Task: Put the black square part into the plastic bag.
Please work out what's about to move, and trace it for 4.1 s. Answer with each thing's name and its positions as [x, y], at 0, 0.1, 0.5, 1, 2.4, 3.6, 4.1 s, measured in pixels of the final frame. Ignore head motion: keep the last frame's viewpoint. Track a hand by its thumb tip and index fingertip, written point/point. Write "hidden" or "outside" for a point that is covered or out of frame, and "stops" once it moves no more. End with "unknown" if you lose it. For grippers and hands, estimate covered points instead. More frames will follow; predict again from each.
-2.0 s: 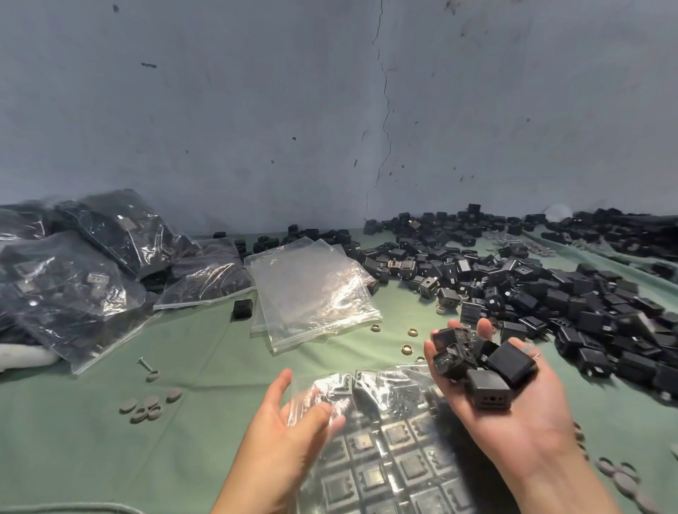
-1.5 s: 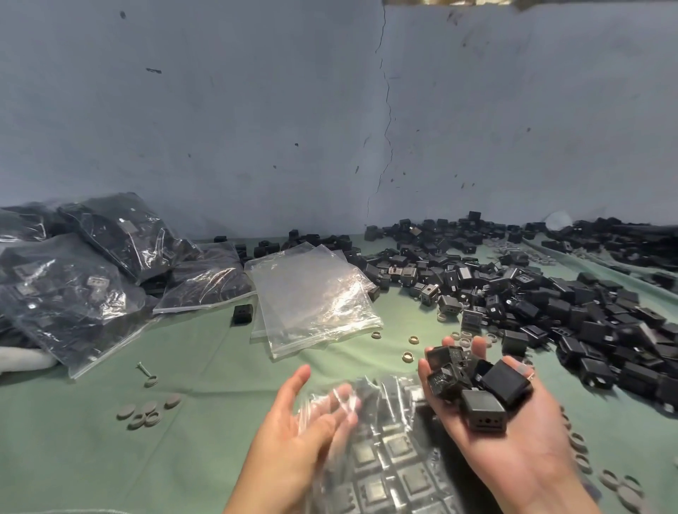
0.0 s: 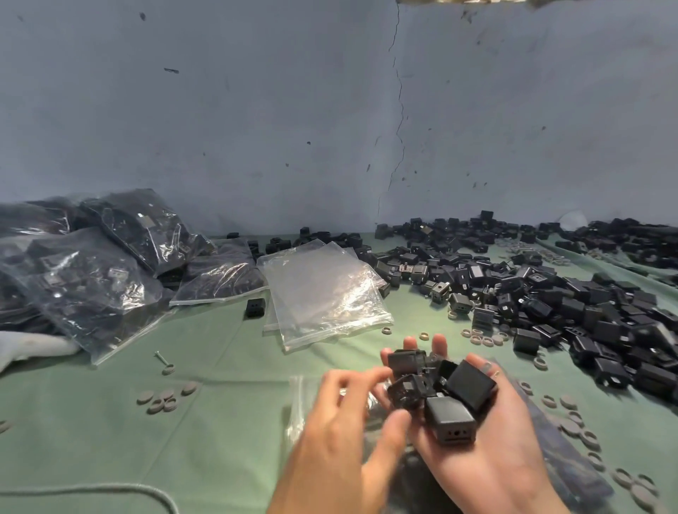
clear zip bag filled with rows of square parts: [434, 461] [434, 461] [434, 461] [434, 461] [415, 466] [410, 470] [412, 464]
handful of black square parts: [443, 394] [430, 402] [478, 403] [517, 403] [501, 382] [471, 408] [503, 401]
black square part: [406, 391] [391, 404] [256, 401] [288, 413] [368, 385] hidden hidden
black square part: [407, 361] [392, 370] [436, 368] [478, 368] [465, 355] [265, 397] [333, 423]
left hand: [420, 432]/[400, 368] [415, 422]/[401, 389] [258, 407]/[249, 381] [285, 422]/[284, 403] [358, 396]/[343, 367] [261, 398]/[255, 373] [326, 407]/[317, 392]
right hand: [463, 351]/[438, 332] [445, 355]/[422, 340] [491, 366]/[465, 341] [513, 350]/[499, 320] [516, 355]/[496, 337] [471, 366]/[449, 347] [507, 364]/[486, 344]

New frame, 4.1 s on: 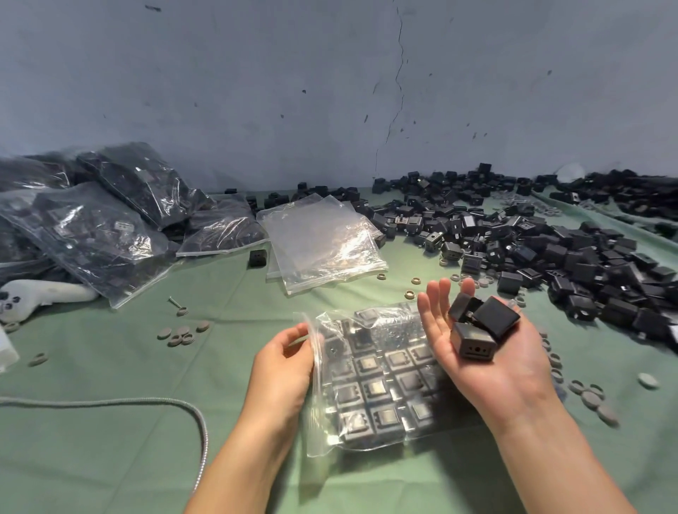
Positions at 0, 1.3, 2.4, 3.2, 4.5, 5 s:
handful of black square parts: [481, 325] [472, 323] [449, 316] [480, 310] [531, 317] [522, 313]
black square part: hidden hidden [275, 321] [321, 336] hidden hidden
black square part: hidden hidden [430, 311] [458, 304] [509, 308] [499, 305]
left hand: [327, 334]/[319, 324] [334, 345]/[320, 296] [274, 321]/[268, 310] [320, 333]/[304, 306] [330, 326]/[330, 304] [335, 313]/[335, 299]
right hand: [488, 295]/[470, 278] [473, 295]/[457, 276] [455, 286]/[435, 278] [482, 282]/[465, 269] [534, 304]/[528, 284] [524, 296]/[521, 279]

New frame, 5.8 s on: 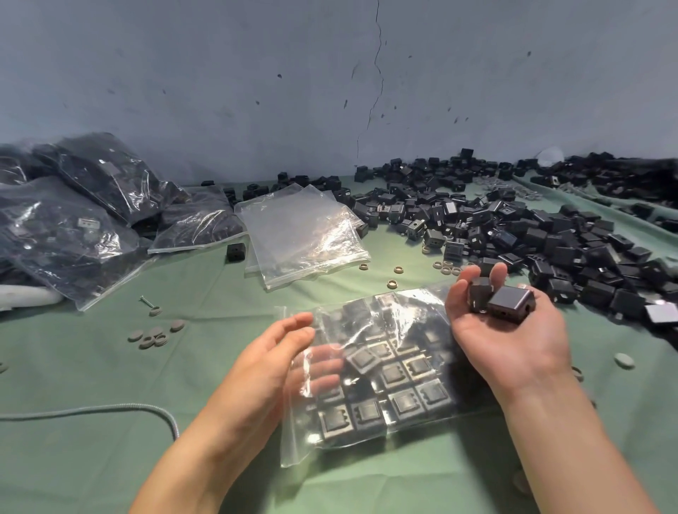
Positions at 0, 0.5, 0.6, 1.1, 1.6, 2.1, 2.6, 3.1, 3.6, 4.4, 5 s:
clear zip bag filled with rows of square parts: [381, 369] [387, 379] [387, 379] [387, 379] [385, 368] [382, 369] [381, 371] [381, 371] [397, 364] [396, 361] [401, 376]
handful of black square parts: [502, 300] [421, 308] [386, 323] [421, 320] [479, 312] [472, 314] [421, 292] [315, 330] hidden hidden hidden
black square part: [480, 294] [398, 304] [360, 319] [268, 331] [310, 371] hidden hidden hidden hidden hidden hidden
left hand: [319, 331]/[321, 319] [283, 310]/[290, 297] [333, 319]/[335, 305] [258, 329]/[266, 306] [302, 361]/[319, 352] [322, 338]/[328, 330] [245, 324]/[255, 318] [314, 328]/[315, 302] [294, 351]/[289, 350] [307, 342]/[313, 349] [345, 266]/[340, 248]
right hand: [505, 282]/[500, 265] [424, 278]/[411, 276] [387, 289]/[385, 302] [422, 278]/[409, 296] [480, 282]/[476, 287] [471, 279]/[468, 285] [422, 274]/[407, 260] [315, 303]/[291, 281] [432, 262]/[413, 245] [456, 263]/[439, 250] [493, 263]/[482, 249]

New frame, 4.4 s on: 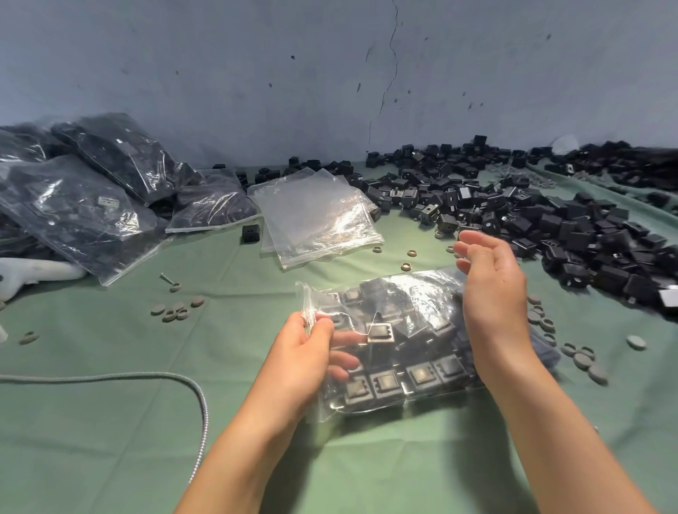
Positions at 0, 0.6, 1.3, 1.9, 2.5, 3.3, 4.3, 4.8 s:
clear zip bag filled with rows of square parts: [408, 341] [411, 356] [411, 356] [411, 356] [411, 356] [406, 335] [408, 338] [404, 341]
few black square parts: hidden hidden [450, 218] [502, 196] [541, 243] [499, 312] [523, 297] [389, 253]
black square part: hidden hidden hidden hidden hidden [491, 333] [518, 308] [382, 296]
left hand: [327, 316]/[333, 323] [367, 242]/[362, 225] [461, 229]/[440, 218] [532, 201]/[517, 209] [588, 219]/[565, 195] [310, 327]/[324, 345] [318, 309]/[329, 308] [401, 303]/[385, 287]
right hand: [476, 242]/[458, 230] [510, 245]/[500, 230] [520, 253]/[519, 247] [521, 219]/[496, 211] [554, 254]/[534, 254] [517, 275]/[493, 279] [539, 261]/[512, 271] [392, 241]/[361, 256]

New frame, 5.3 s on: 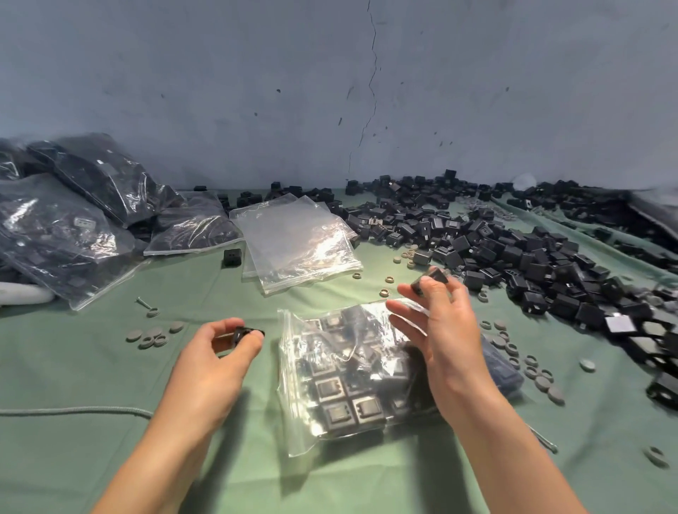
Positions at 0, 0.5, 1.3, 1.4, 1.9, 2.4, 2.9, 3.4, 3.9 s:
few black square parts: [429, 282] [485, 299] [479, 302] [478, 301] [486, 300] [492, 310] [520, 292] hidden hidden
black square part: [246, 337] [281, 354] [337, 352] hidden hidden hidden hidden hidden hidden
left hand: [260, 330]/[248, 322] [279, 362]/[288, 341] [307, 332]/[320, 341] [308, 325]/[320, 330] [332, 329]/[352, 332] [343, 322]/[346, 324] [308, 310]/[317, 315] [254, 294]/[263, 294] [253, 296]/[265, 293]
right hand: [423, 274]/[420, 272] [479, 289]/[481, 283] [481, 289]/[480, 285] [480, 288]/[479, 285] [490, 288]/[489, 284] [493, 297]/[496, 284] [514, 291]/[523, 282] [461, 278]/[490, 253] [432, 256]/[453, 238]

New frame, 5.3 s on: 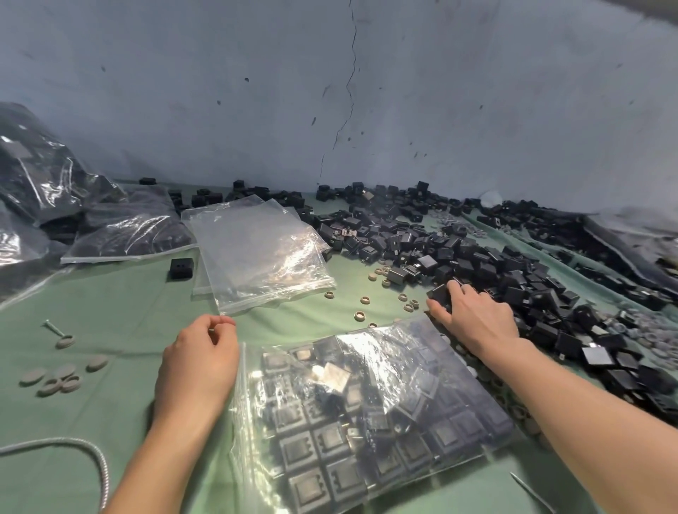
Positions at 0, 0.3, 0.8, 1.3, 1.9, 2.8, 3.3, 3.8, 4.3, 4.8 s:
clear zip bag filled with rows of square parts: [366, 413] [366, 413] [366, 413] [366, 413] [366, 413] [366, 413] [366, 413] [349, 414] [350, 416] [356, 417]
handful of black square parts: [445, 296] [467, 292] [545, 308] [555, 308] [506, 347] [360, 386] [442, 408] [439, 400] [442, 391] [437, 392]
black square part: hidden hidden hidden hidden hidden [309, 426] [210, 426] [270, 435] [313, 436] hidden
left hand: [220, 327]/[237, 324] [211, 326]/[230, 323] [180, 336]/[207, 334] [191, 361]/[215, 358] [211, 371]/[233, 369] [337, 448]/[326, 411] [206, 433]/[211, 415] [240, 481]/[281, 400] [254, 430]/[263, 409] [288, 404]/[294, 377]
right hand: [429, 298]/[452, 297] [453, 290]/[478, 298] [572, 291]/[522, 294] [540, 305]/[570, 314] [502, 351]/[522, 344] [348, 387]/[337, 388] [471, 345]/[435, 361] [471, 341]/[434, 356] [473, 333]/[438, 345] [460, 331]/[428, 348]

